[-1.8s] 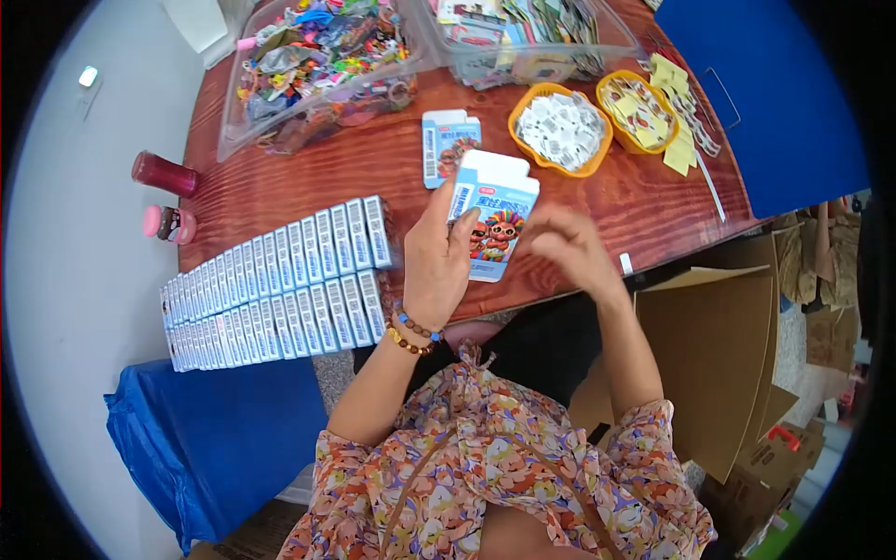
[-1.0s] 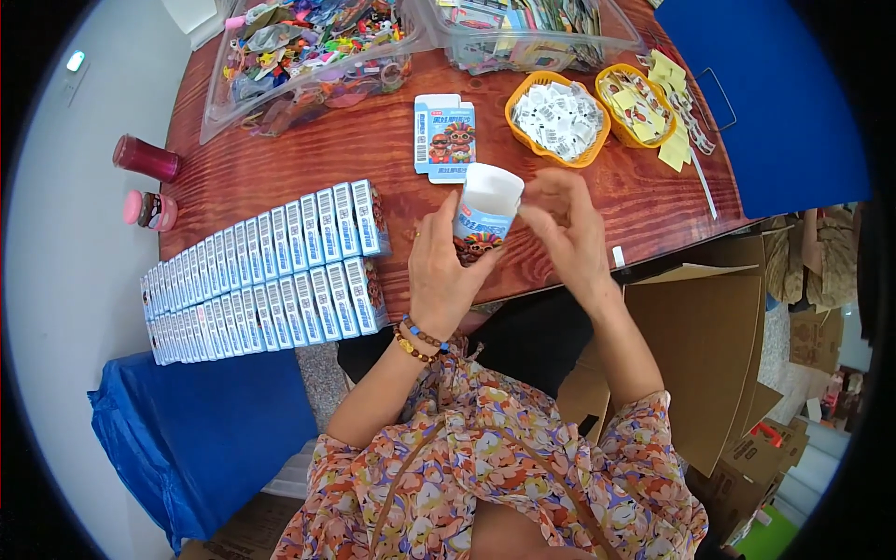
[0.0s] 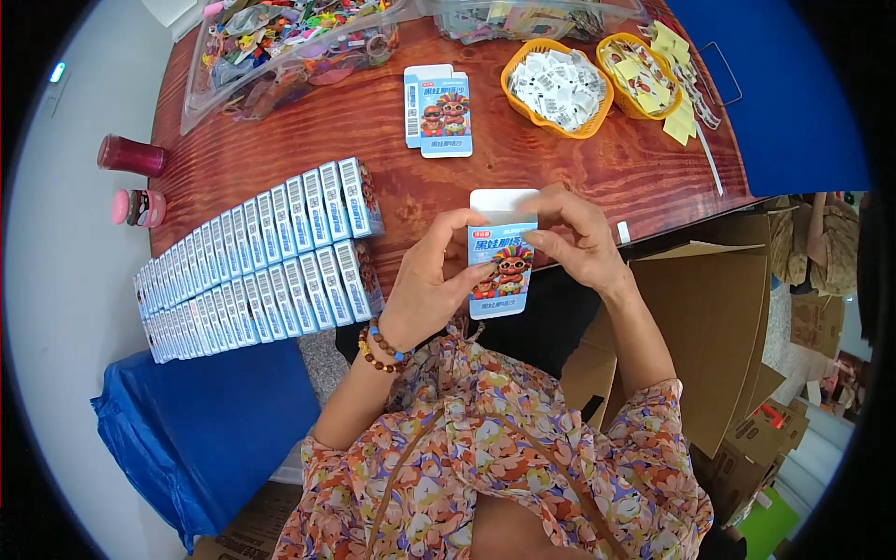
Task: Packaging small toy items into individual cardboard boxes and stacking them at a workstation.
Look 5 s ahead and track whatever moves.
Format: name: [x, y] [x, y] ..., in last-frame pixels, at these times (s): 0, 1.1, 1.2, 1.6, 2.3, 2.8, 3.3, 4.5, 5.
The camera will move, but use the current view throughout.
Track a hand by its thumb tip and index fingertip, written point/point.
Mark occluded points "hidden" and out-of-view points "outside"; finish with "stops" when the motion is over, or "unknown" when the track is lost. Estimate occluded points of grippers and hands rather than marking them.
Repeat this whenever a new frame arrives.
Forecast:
light blue cartoon toy box: [501, 260] [506, 277] [503, 275] [505, 288] [487, 220] [472, 245] [465, 226] [459, 208] [483, 233]
black and white card packet: hidden hidden hidden hidden hidden hidden outside [454, 185] [487, 226]
left hand: [489, 266]/[481, 224] [496, 278]/[482, 213] [494, 274]/[482, 211] [496, 280]/[489, 234] [504, 251]/[454, 186] [488, 262]/[443, 206] [485, 251]/[437, 200] [475, 234]/[424, 176] [489, 261]/[442, 202]
right hand: [527, 240]/[520, 214] [533, 245]/[508, 220] [529, 247]/[505, 213] [534, 253]/[517, 230] [506, 223]/[494, 213] outside outside [483, 194]/[487, 188] [343, 7]/[342, 9]

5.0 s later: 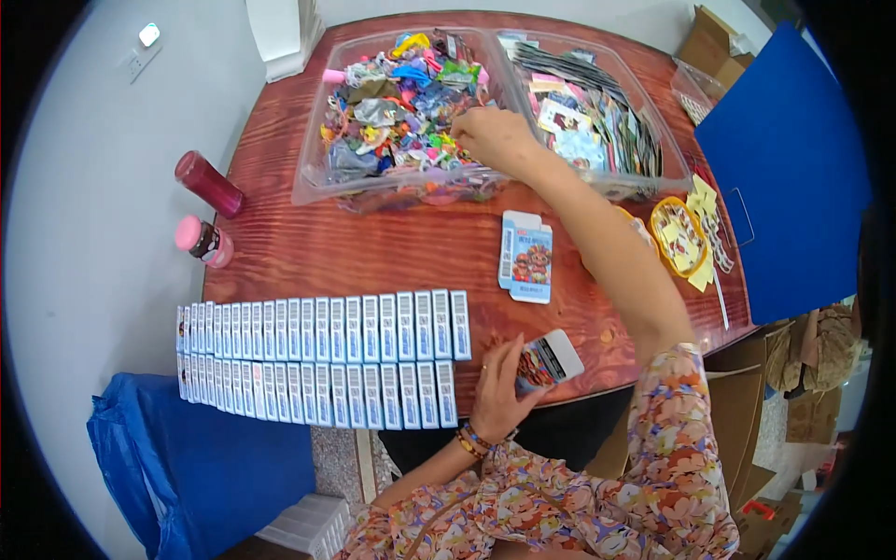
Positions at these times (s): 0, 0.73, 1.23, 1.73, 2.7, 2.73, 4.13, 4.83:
light blue cartoon toy box: [543, 364] [550, 366] [550, 367] [529, 350] [538, 360] [537, 361] [538, 358] [545, 350]
black and white card packet: [547, 358] [554, 361] [554, 362] [535, 343] hidden hidden [544, 350] [551, 343]
small toy with green cord loop: hidden [472, 111] [522, 175] [591, 287] [549, 347] [547, 349] hidden hidden
left hand: [541, 386]/[517, 335] [548, 391]/[523, 337] [549, 391]/[524, 338] [534, 374]/[501, 326] [544, 378]/[517, 328] [543, 377]/[517, 327] [542, 379]/[518, 331] [547, 373]/[522, 325]
right hand: [463, 136]/[458, 136] [461, 87]/[454, 91] [450, 127]/[450, 119] [535, 261]/[531, 266] [549, 322]/[540, 320] [549, 324]/[542, 319] [608, 242]/[611, 233] [604, 274]/[601, 271]

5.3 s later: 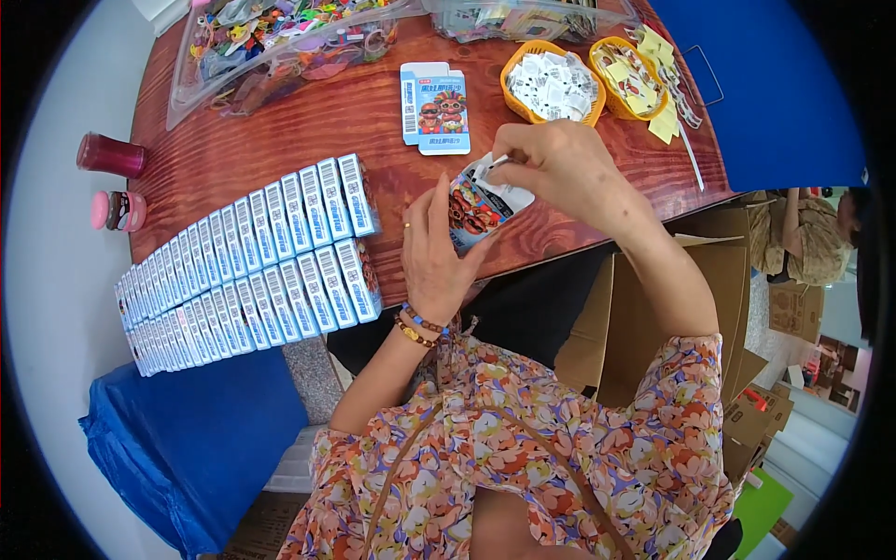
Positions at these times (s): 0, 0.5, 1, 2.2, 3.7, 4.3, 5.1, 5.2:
light blue cartoon toy box: [482, 209] [478, 204] [464, 215] [471, 207] [505, 231] [506, 229] stops
small yellow picture card: hidden hidden [621, 83] [469, 205] hidden hidden hidden hidden
left hand: [489, 233]/[443, 174] [488, 231]/[441, 173] [480, 243]/[433, 187] [491, 233]/[430, 186] [484, 237]/[481, 219] [483, 235]/[497, 204] stops
right hand: [500, 169]/[504, 156] [513, 162]/[499, 151] [615, 74]/[624, 76] [520, 211]/[526, 197] [527, 228]/[514, 210] [538, 235]/[516, 215] [543, 226]/[518, 201] [541, 225]/[520, 197]

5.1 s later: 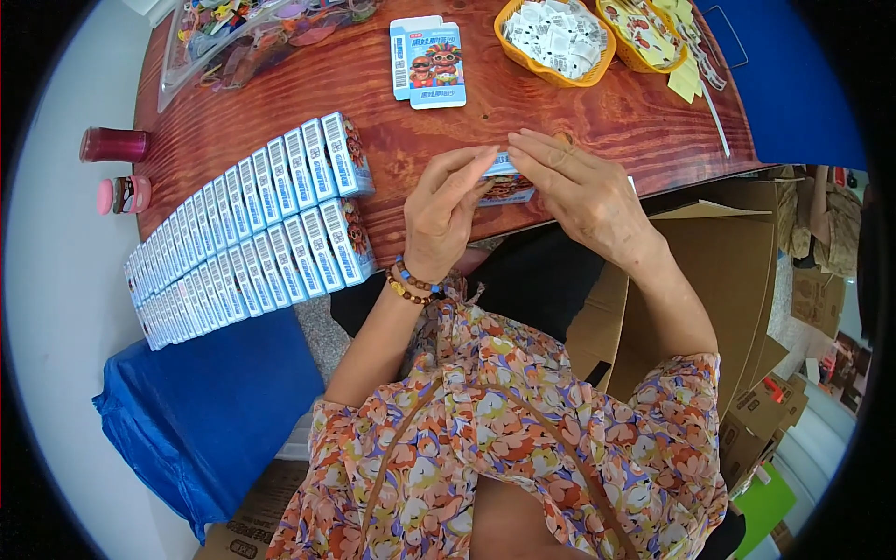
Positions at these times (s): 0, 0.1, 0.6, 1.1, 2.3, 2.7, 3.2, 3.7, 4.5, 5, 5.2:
light blue cartoon toy box: [504, 179] [503, 179] [511, 179] [505, 178] [374, 234] [374, 250] [382, 237] [376, 234] [367, 231] stops
light blue cartoon toy box: [431, 63] [431, 63] [431, 63] [431, 63] [431, 63] [431, 63] [431, 63] [434, 63] [523, 181] [513, 175] [502, 172]
left hand: [479, 183]/[494, 150] [477, 182]/[493, 151] [479, 184]/[501, 154] [482, 178]/[499, 154] [361, 212]/[363, 176] [371, 219]/[369, 181] [376, 218]/[368, 184] [412, 218]/[395, 169] [519, 209]/[473, 139] [516, 209]/[489, 147] [515, 195]/[478, 141]
right hand: [548, 183]/[517, 154] [546, 182]/[520, 150] [545, 184]/[526, 154] [539, 176]/[526, 155] [393, 240]/[392, 186] [392, 241]/[383, 189] [380, 187]/[362, 159] [457, 105]/[452, 77] [538, 168]/[540, 180] [552, 174]/[547, 159] [530, 186]/[549, 153]

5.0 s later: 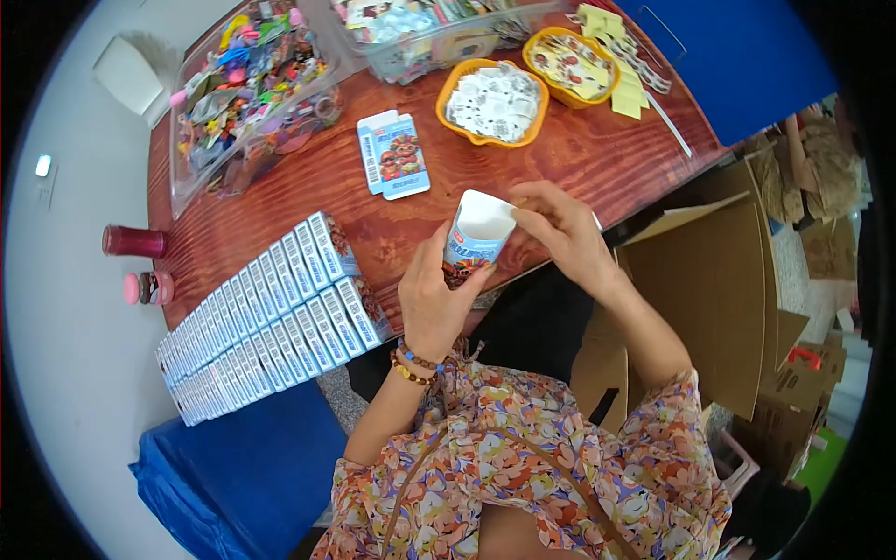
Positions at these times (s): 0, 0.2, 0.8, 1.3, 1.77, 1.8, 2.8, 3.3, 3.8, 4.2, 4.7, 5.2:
light blue cartoon toy box: [475, 242] [465, 241] [482, 278] [483, 288] [490, 296] [491, 297] [498, 295] [516, 257] [461, 267] [476, 276] [455, 265] [444, 234]
pale blue card packet: hidden hidden hidden hidden hidden hidden hidden hidden hidden [393, 27] [408, 2] [470, 212]
left hand: [488, 269]/[452, 222] [484, 257]/[443, 218] [473, 286]/[441, 237] [479, 297]/[465, 256] [482, 298]/[466, 256] [484, 298]/[467, 255] [496, 292]/[476, 239] [492, 270]/[466, 222] [496, 280]/[443, 225] [488, 294]/[443, 235] [482, 283]/[432, 238] [470, 260]/[418, 213]
right hand: [512, 231]/[507, 219] [497, 247]/[505, 214] [509, 257]/[500, 234] [504, 270]/[502, 258] [506, 245]/[492, 245] [508, 248]/[493, 245] [526, 260]/[504, 233] [535, 227]/[521, 221] [499, 230]/[494, 235] [399, 21]/[415, 5] outside [490, 201]/[508, 198]

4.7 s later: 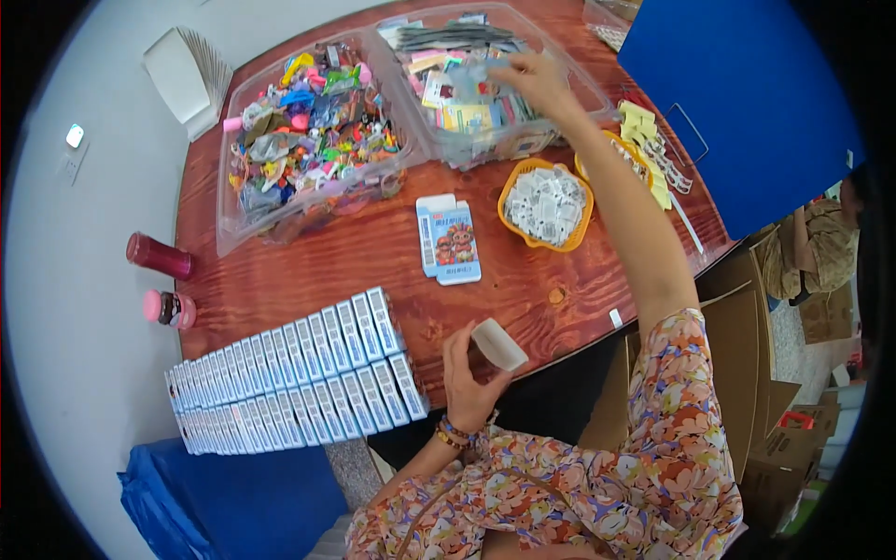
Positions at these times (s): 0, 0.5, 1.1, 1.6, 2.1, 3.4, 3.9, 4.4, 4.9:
light blue cartoon toy box: [496, 350] [492, 320] [490, 316] [512, 350] [520, 352] [500, 340] [495, 331] [503, 324] [499, 317]
pale blue card packet: [473, 84] [521, 309] [496, 312] [512, 345] [524, 350] [501, 334] [502, 327] [503, 319] [504, 310]
small colorful trinket toy: hidden hidden hidden hidden hidden [391, 151] [500, 307] [501, 317] hidden
left hand: [510, 363]/[471, 320] [503, 343]/[465, 298] [499, 342]/[462, 295] [508, 370]/[476, 322] [518, 372]/[485, 323] [511, 362]/[470, 317] [510, 346]/[469, 303] [519, 339]/[478, 295] [512, 340]/[474, 294]
right hand: [493, 76]/[498, 74] [540, 302]/[555, 299] [520, 302]/[529, 294] [380, 139]/[382, 137] [370, 121]/[380, 121] [388, 152]/[398, 162] [514, 315]/[513, 305] [514, 308]/[510, 297] [531, 280]/[521, 262]

